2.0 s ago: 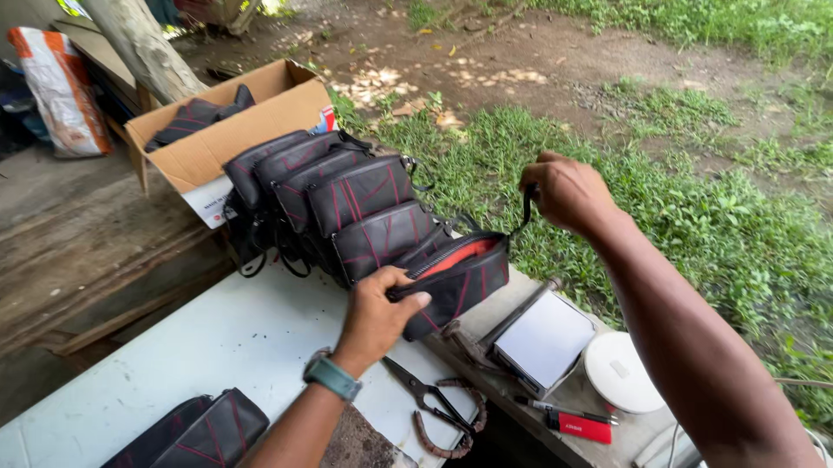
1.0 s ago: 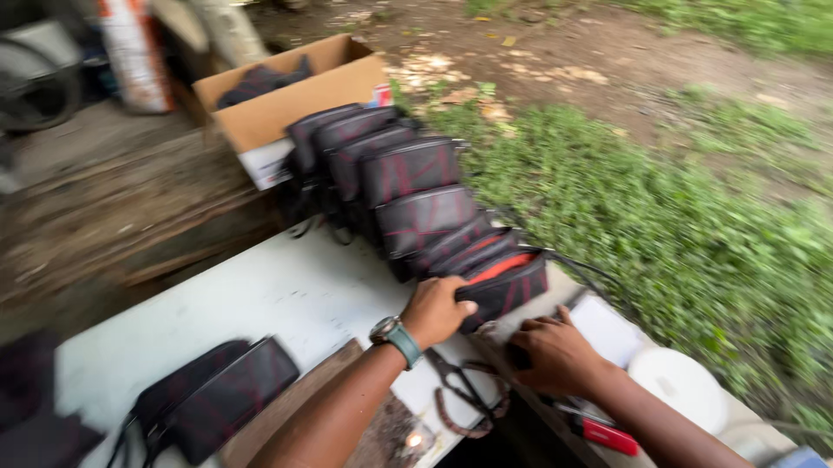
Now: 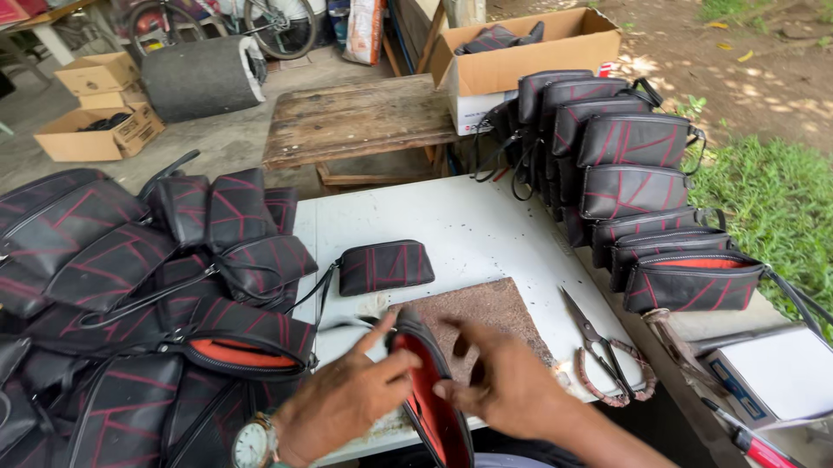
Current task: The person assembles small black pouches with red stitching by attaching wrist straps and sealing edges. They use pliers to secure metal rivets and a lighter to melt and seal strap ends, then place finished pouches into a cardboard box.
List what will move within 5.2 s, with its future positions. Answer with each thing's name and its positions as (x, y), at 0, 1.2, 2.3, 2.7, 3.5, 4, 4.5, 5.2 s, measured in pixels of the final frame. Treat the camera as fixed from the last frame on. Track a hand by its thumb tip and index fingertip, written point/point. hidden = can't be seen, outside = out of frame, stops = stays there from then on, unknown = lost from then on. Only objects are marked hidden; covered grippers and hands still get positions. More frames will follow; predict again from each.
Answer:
black pouch with red stitching: (429, 390) (418, 457) outside outside outside outside outside outside
scissors with wrapped handles: (595, 341) (586, 335) outside outside outside outside outside outside
left hand: (391, 385)/(400, 384) (428, 379)/(432, 384) (484, 424)/(486, 431) (502, 444)/(500, 447) (505, 453)/(501, 433) (500, 449)/(496, 433) (501, 460)/(498, 444) (495, 446)/(492, 430)
right hand: (452, 388)/(450, 322) (575, 388)/(579, 372) outside/(618, 465) outside outside outside outside outside

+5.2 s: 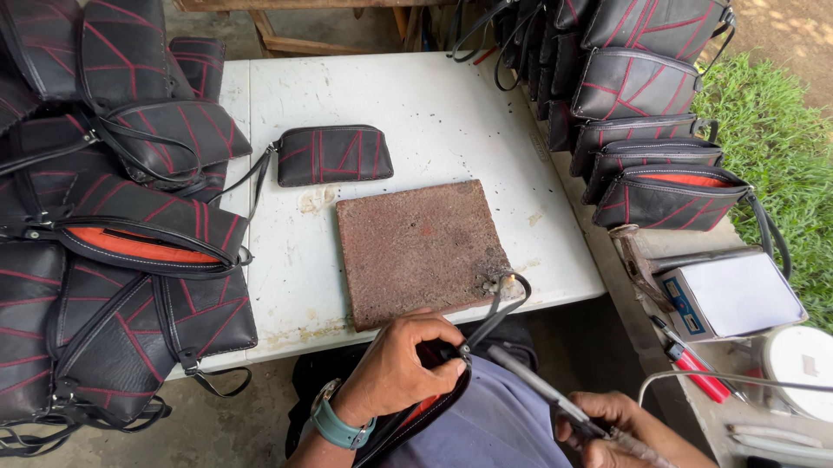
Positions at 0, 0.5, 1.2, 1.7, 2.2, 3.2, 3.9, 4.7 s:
black pouch with red stitching: (416, 409) (409, 395) (408, 395) (410, 397) (410, 404) (409, 397) (411, 407) (401, 386)
scissors with wrapped handles: (570, 411) (520, 394) (510, 395) (523, 394) (524, 393) (581, 391) (525, 392) (579, 274)
left hand: (459, 369)/(457, 352) (448, 354)/(443, 328) (446, 349)/(441, 321) (447, 350)/(442, 326) (449, 361)/(447, 335) (446, 353)/(443, 327) (448, 359)/(447, 334) (414, 360)/(415, 325)
right hand: (587, 439)/(563, 432) (561, 388)/(514, 439) (537, 389)/(499, 420) (534, 416)/(517, 428) (556, 393)/(521, 409) (641, 420)/(575, 415) (561, 395)/(529, 395) (571, 299)/(582, 275)

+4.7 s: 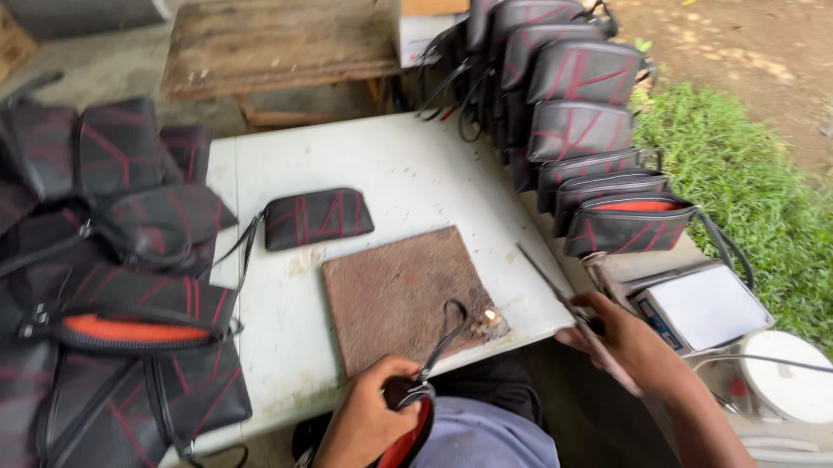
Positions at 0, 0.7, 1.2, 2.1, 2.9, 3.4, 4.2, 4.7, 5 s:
black pouch with red stitching: (406, 429) (426, 410) (436, 429) (475, 434) (490, 425) (515, 400) (518, 371) stops
scissors with wrapped handles: (573, 309) (546, 273) stops
left hand: (418, 401)/(417, 367) (417, 390)/(416, 383) (422, 389)/(440, 374) (474, 396)/(484, 378) (466, 405)/(485, 384) (502, 405)/(505, 376) (521, 377)/(515, 354) (521, 371)/(511, 354) (516, 369)/(506, 357)
right hand: (566, 334)/(575, 310) (540, 338)/(545, 303) (464, 428)/(466, 394) (535, 397)/(526, 410) (534, 441)/(528, 413) (546, 367)/(558, 361) (531, 330)/(533, 331) (527, 322)/(528, 323) (526, 321)/(527, 323)

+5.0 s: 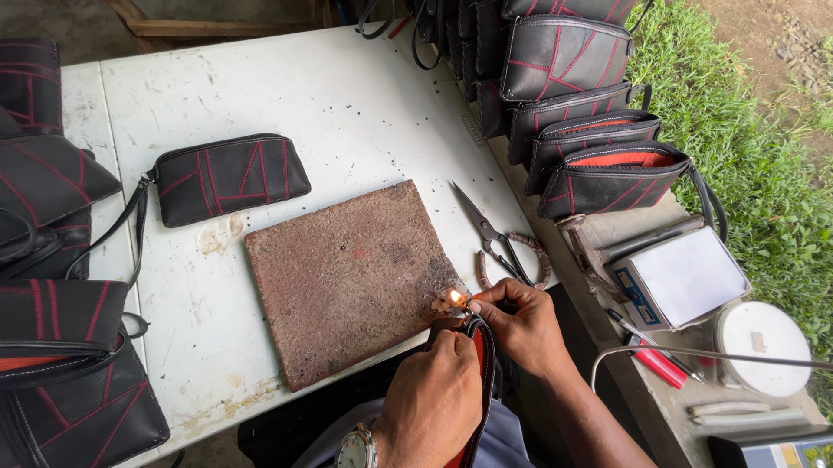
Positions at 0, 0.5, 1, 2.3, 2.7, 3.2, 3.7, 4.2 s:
black pouch with red stitching: (475, 371) (474, 377) (444, 440) (346, 345) (340, 362) (325, 351) (296, 342) (295, 417)
left hand: (466, 377)/(454, 360) (463, 371)/(456, 358) (429, 413)/(431, 387) (297, 378)/(242, 292) (310, 404)/(224, 327) (247, 369)/(210, 288) (112, 374)/(204, 259) outside
right hand: (474, 305)/(476, 305) (474, 306)/(475, 308) (488, 373)/(485, 336) (417, 396)/(390, 350) (395, 386)/(370, 362) (439, 371)/(382, 365) (361, 453)/(330, 401) (402, 407)/(374, 339)

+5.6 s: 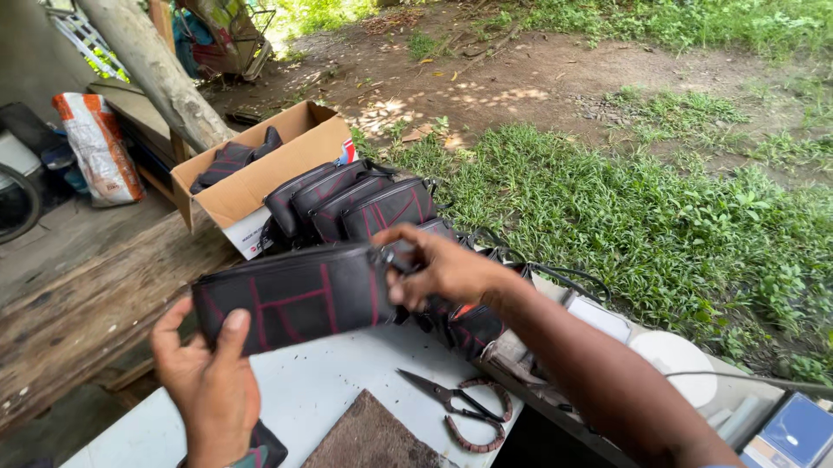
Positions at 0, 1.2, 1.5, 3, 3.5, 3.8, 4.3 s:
black pouch with red stitching: (297, 299) (443, 254) (430, 263) stops
black pouch with red stitching: (264, 448) (227, 460) (257, 462) outside outside outside outside
left hand: (241, 320)/(195, 297) (231, 460)/(172, 436) outside outside outside outside outside
right hand: (401, 283)/(375, 241) (480, 230)/(494, 201) (486, 234)/(500, 203) outside outside outside (468, 445)/(456, 404)

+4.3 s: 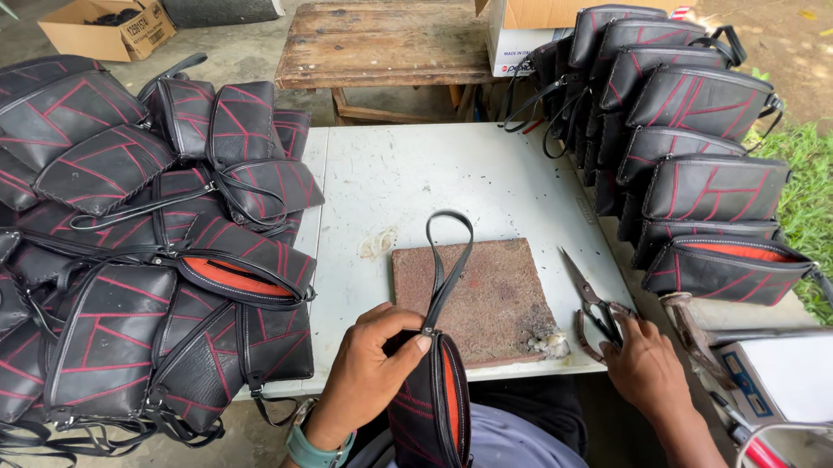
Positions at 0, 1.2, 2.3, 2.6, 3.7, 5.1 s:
black pouch with red stitching: (431, 403) (462, 417) (442, 401) (442, 401) (449, 408) (460, 419)
scissors with wrapped handles: (588, 303) (573, 459) (545, 442) (518, 419) (540, 419) (573, 416)
left hand: (426, 338)/(421, 330) (471, 360)/(480, 364) (441, 342)/(444, 339) (435, 339)/(436, 334) (447, 348)/(451, 346) (471, 370)/(477, 369)
right hand: (605, 346)/(619, 314) outside/(586, 454) (584, 462)/(536, 445) (568, 420)/(523, 454) (590, 420)/(540, 431) (620, 431)/(611, 460)

